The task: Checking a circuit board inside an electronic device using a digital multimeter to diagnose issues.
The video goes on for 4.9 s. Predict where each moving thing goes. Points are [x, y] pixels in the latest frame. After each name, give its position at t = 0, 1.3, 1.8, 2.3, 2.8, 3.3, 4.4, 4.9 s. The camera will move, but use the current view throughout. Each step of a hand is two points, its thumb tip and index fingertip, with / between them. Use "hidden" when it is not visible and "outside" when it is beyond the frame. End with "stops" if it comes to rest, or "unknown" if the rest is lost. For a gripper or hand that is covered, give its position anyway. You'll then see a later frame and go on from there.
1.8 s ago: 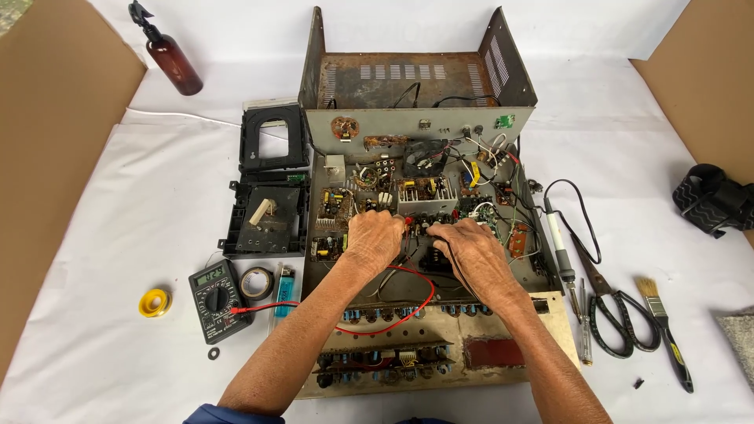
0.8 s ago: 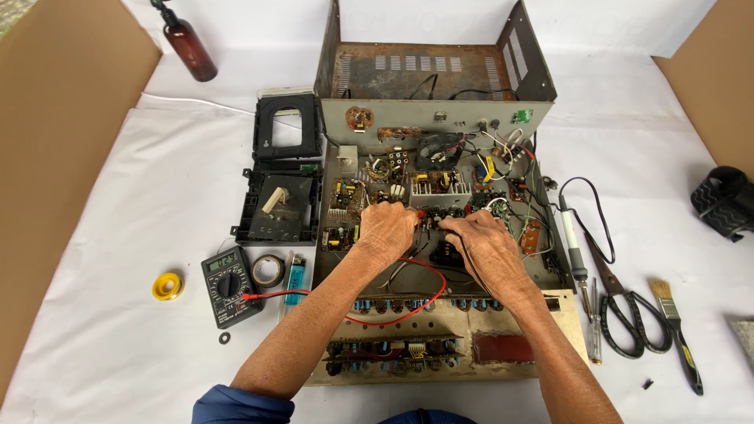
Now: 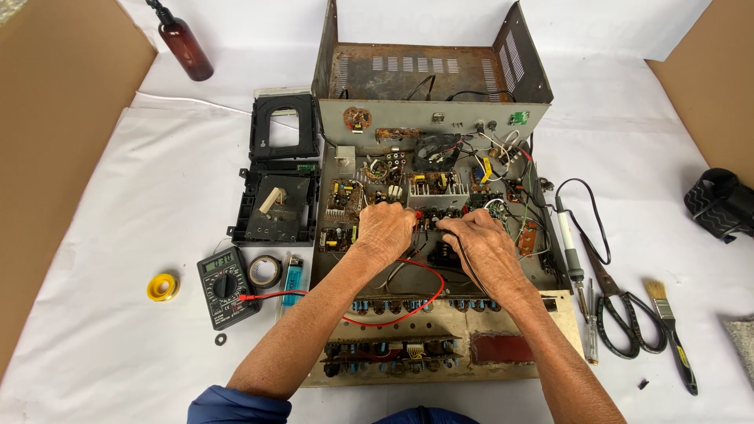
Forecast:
black multimeter probe: [445, 230] [445, 230] [445, 232] [444, 232] [442, 232] [432, 229] [432, 223] [435, 221]
right hand: [439, 231]/[451, 237] [437, 228]/[452, 241] [440, 226]/[455, 239] [437, 230]/[450, 237] [437, 232]/[445, 233] [432, 235]/[434, 232] [433, 228]/[431, 225] [433, 226]/[434, 225]

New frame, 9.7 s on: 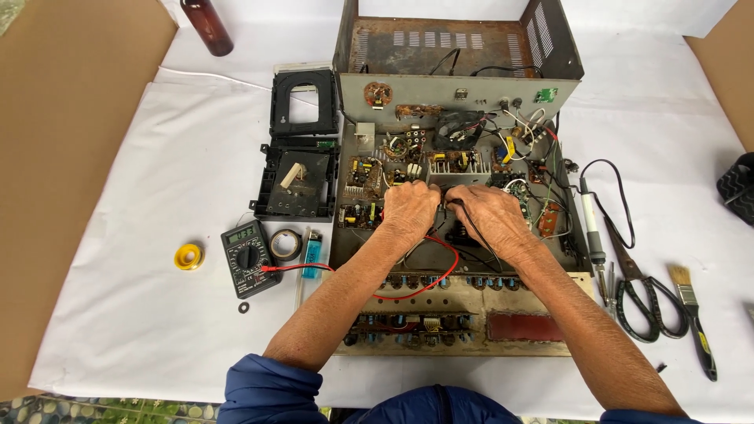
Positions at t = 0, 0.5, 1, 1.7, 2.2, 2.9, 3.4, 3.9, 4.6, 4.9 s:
black multimeter probe: [455, 200] [454, 200] [456, 200] [454, 200] [453, 202] [456, 198] [451, 193] [449, 177] [454, 174] [454, 174]
right hand: [456, 205]/[453, 202] [456, 205]/[451, 198] [456, 206]/[450, 198] [454, 206]/[451, 199] [453, 206]/[450, 200] [455, 203]/[455, 199] [448, 199]/[451, 198] [446, 190]/[452, 190] [441, 180]/[459, 186] [440, 181]/[457, 184]

